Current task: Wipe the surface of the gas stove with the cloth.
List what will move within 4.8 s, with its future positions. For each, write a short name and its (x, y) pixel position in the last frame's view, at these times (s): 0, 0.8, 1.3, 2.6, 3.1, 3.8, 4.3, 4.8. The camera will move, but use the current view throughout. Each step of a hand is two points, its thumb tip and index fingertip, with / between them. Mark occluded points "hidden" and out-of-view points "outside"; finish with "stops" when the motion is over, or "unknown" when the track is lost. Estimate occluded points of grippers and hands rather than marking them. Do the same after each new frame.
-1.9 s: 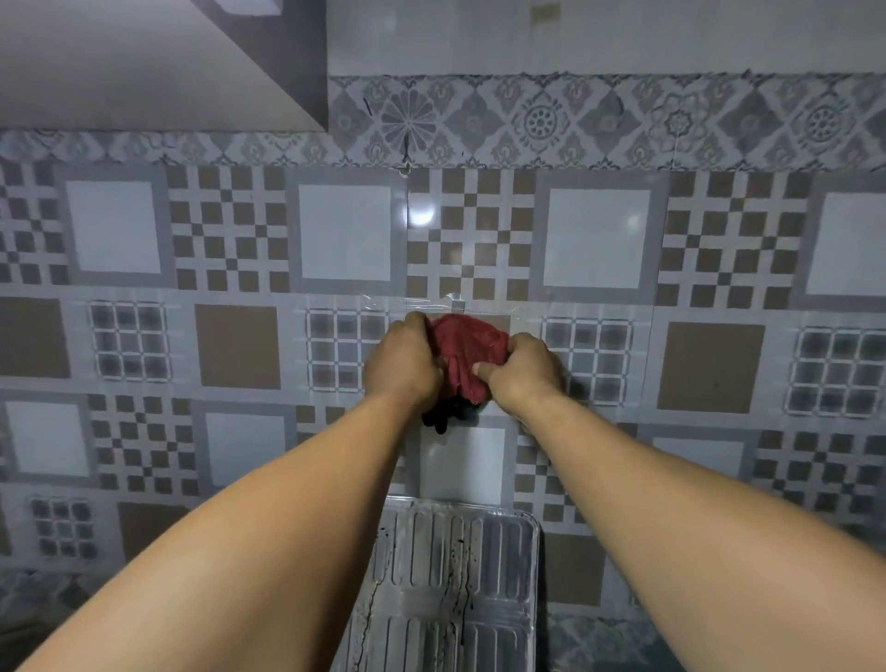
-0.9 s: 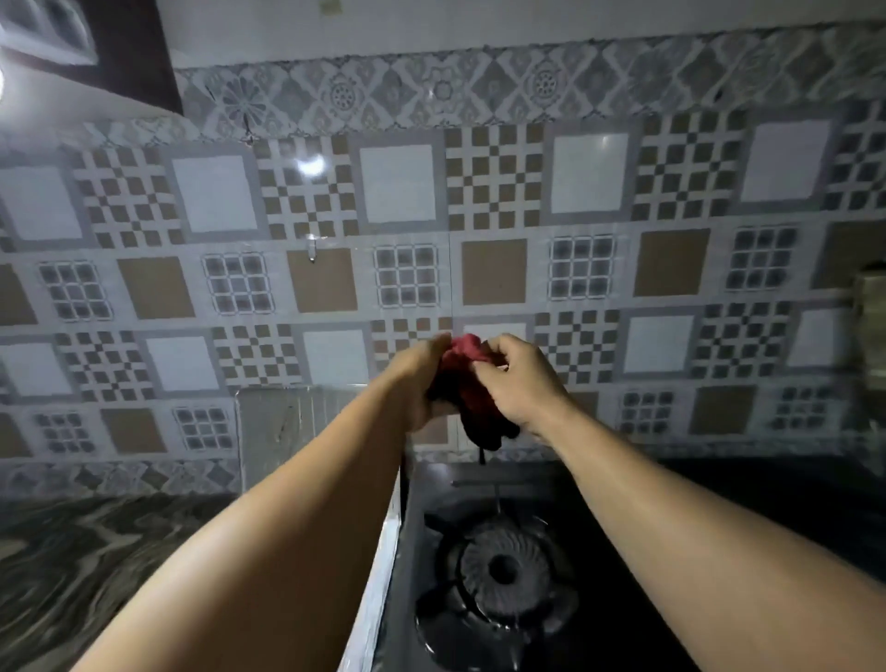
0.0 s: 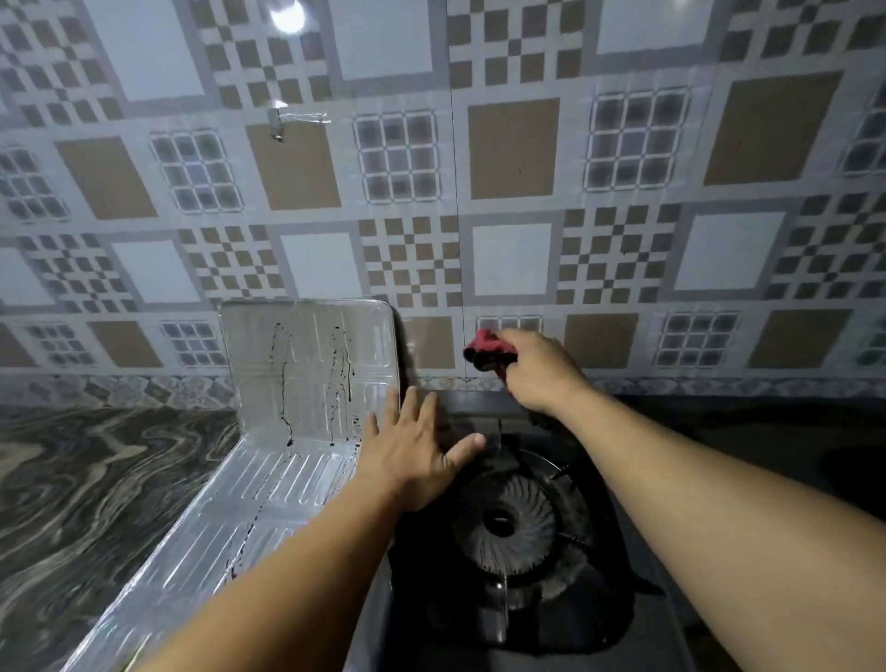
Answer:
red cloth with black edge: (490, 353) (455, 393) (519, 393) (747, 391) (843, 383) (704, 396) (616, 426) (703, 456)
left hand: (481, 434)/(432, 390) (504, 437)/(445, 386) (552, 433)/(490, 379) (795, 448)/(701, 408) (794, 441)/(705, 417) (711, 447)/(632, 412) (726, 476)/(634, 445) (730, 509)/(650, 473)
right hand: (510, 364)/(488, 343) (475, 414)/(455, 398) (530, 408)/(513, 389) (772, 421)/(755, 381) (840, 425)/(841, 393) (698, 417)/(695, 379) (639, 479)/(606, 437) (719, 488)/(693, 440)

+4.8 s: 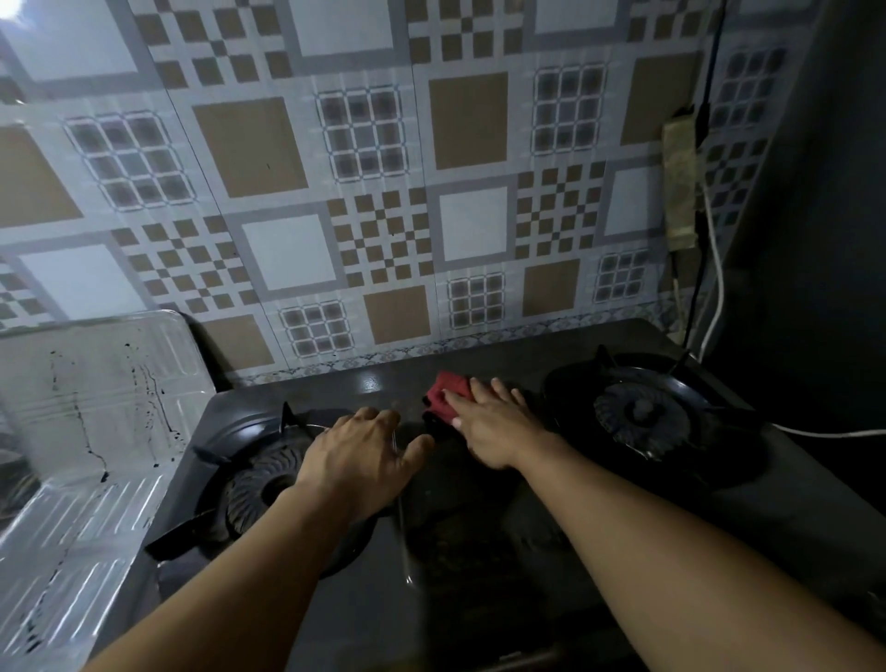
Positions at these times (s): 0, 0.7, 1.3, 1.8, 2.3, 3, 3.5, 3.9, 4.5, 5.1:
red cloth with black edge: (448, 396) (459, 421) (467, 463) (473, 494) (549, 501) (666, 513) (697, 522) (566, 568) (355, 628) outside
left hand: (431, 434)/(398, 420) (388, 452)/(371, 453) (451, 498)/(417, 470) (404, 534)/(370, 543) (478, 553)/(437, 504) (655, 567)/(600, 531) (564, 611)/(521, 550) (418, 668)/(392, 598) outside/(226, 653) outside
right hand: (458, 419)/(445, 385) (455, 454)/(438, 412) (474, 502)/(457, 455) (473, 535)/(457, 482) (438, 605)/(415, 538) (683, 555)/(658, 500) (706, 568)/(697, 516) (565, 624)/(567, 556) outside/(361, 604) outside/(146, 665)

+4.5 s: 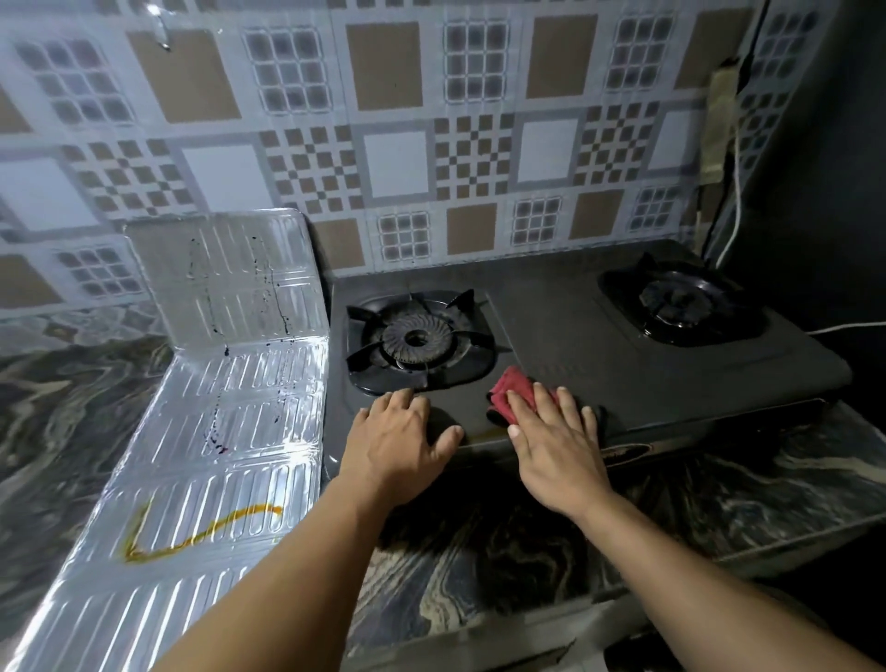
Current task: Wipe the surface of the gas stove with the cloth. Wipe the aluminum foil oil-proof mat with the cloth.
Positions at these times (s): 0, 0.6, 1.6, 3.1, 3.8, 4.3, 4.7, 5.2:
red cloth with black edge: (514, 395) (389, 422) (462, 457) (182, 504) (137, 511) (132, 566) (236, 511) (253, 524)
ribbed aluminum foil mat: (221, 416) (221, 416) (221, 416) (241, 424) (252, 430) (247, 424) (249, 426) (257, 428)
left hand: (460, 429)/(425, 413) (376, 461)/(340, 458) (469, 436)/(417, 418) (105, 579)/(94, 568) (56, 624)/(72, 574) (61, 624)/(71, 573) (105, 607)/(106, 573) (90, 606)/(107, 571)
right hand: (513, 423)/(511, 387) (392, 452)/(381, 413) (496, 460)/(442, 470) (195, 512)/(166, 500) (141, 529)/(127, 495) (147, 578)/(122, 551) (245, 530)/(231, 496) (261, 563)/(251, 510)

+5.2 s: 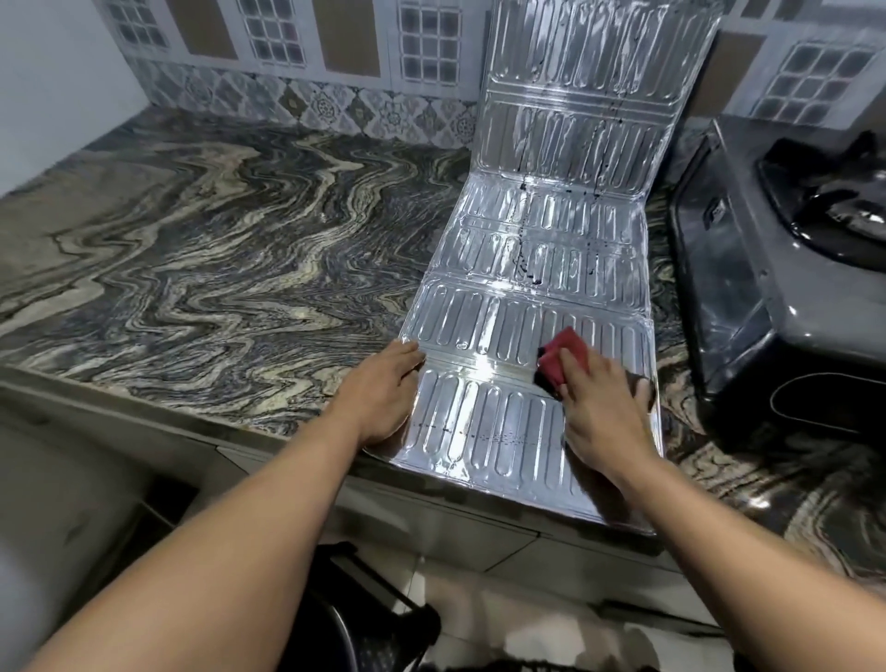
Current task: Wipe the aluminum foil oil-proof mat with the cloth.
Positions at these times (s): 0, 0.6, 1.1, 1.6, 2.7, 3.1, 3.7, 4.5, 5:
red cloth with black edge: (566, 362) (431, 449) (589, 388) (535, 428) (567, 309) (480, 268) (567, 241) (478, 226) (491, 209)
ribbed aluminum foil mat: (547, 270) (548, 271) (529, 254) (528, 259) (520, 264) (524, 242) (523, 236) (534, 208) (538, 203)
left hand: (416, 369)/(421, 346) (437, 381)/(420, 350) (442, 406)/(423, 346) (491, 394)/(460, 342) (485, 327)/(463, 283) (480, 321)/(459, 279) (490, 317)/(461, 275) (494, 275)/(467, 237) (495, 271)/(466, 233)
right hand: (567, 403)/(565, 347) (448, 475)/(417, 431) (600, 407)/(589, 368) (539, 471)/(532, 432) (568, 328)/(566, 297) (480, 277)/(475, 250) (566, 248)/(570, 228) (474, 233)/(472, 212) (489, 215)/(491, 189)

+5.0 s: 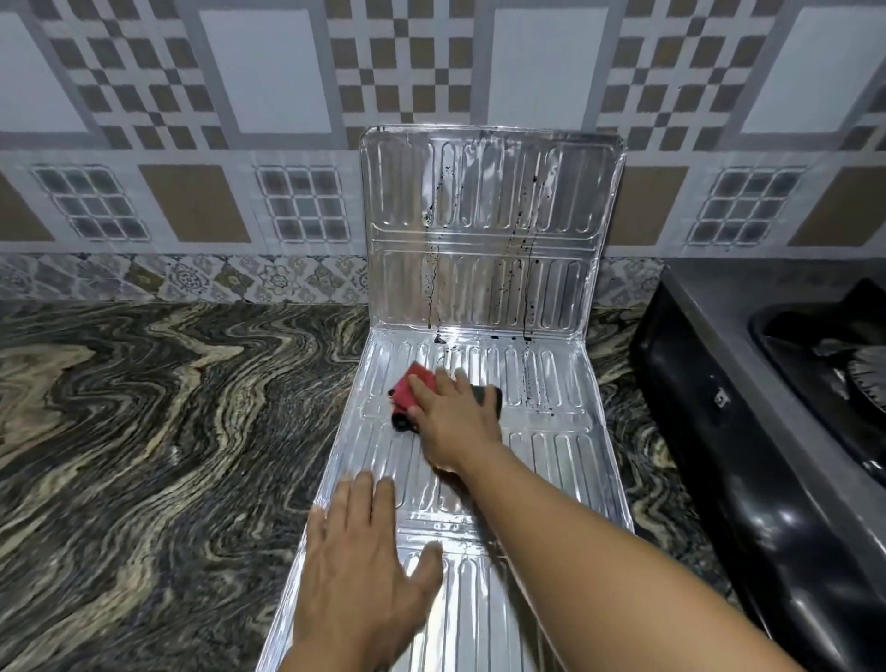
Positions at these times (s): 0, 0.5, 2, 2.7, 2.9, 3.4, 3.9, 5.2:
red cloth with black edge: (417, 394) (546, 403) (320, 509) (499, 444) (508, 476) (439, 478) (358, 412) (467, 452)
ribbed aluminum foil mat: (478, 409) (477, 447) (436, 536) (423, 553) (424, 554) (421, 517) (423, 491) (426, 509)
left hand: (437, 533)/(385, 459) (437, 584)/(382, 495) (401, 644)/(323, 550) (409, 642)/(318, 551) (415, 641)/(327, 549) (422, 543)/(354, 473) stops
right hand: (416, 405)/(413, 366) (544, 412)/(551, 384) (315, 540)/(300, 496) (502, 462)/(499, 420) (509, 498)/(504, 446) (449, 507)/(426, 448) (375, 434)/(350, 390) (501, 478)/(456, 429)

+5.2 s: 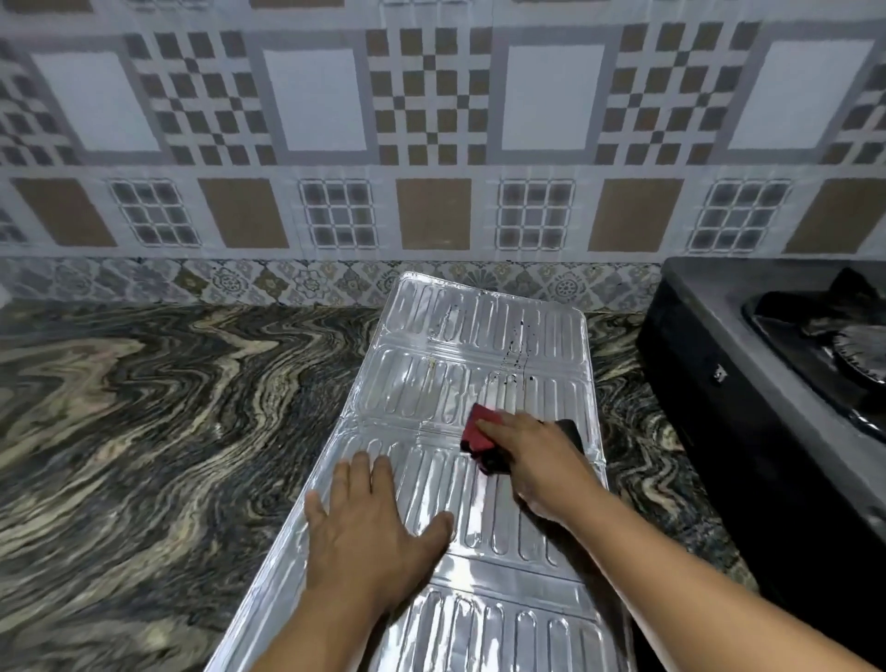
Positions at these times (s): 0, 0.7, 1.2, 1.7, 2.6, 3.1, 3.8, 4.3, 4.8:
red cloth with black edge: (487, 434) (478, 424) (363, 385) (499, 371) (369, 368) (433, 329) (481, 324) (380, 328) (466, 354)
ribbed aluminum foil mat: (450, 478) (432, 471) (420, 451) (428, 457) (422, 438) (427, 425) (417, 432) (411, 428) (437, 439)
left hand: (447, 507)/(385, 451) (433, 475)/(380, 423) (432, 469)/(379, 417) (437, 476)/(381, 419) (426, 445)/(376, 397) (429, 445)/(376, 397) (429, 442)/(374, 398) (427, 444)/(374, 393) (429, 442)/(378, 403)
right hand: (519, 458)/(477, 412) (479, 430)/(467, 427) (355, 390)/(355, 370) (501, 375)/(499, 351) (364, 377)/(362, 357) (430, 335)/(434, 313) (475, 333)/(483, 319) (378, 339)/(371, 322) (470, 363)/(459, 347)

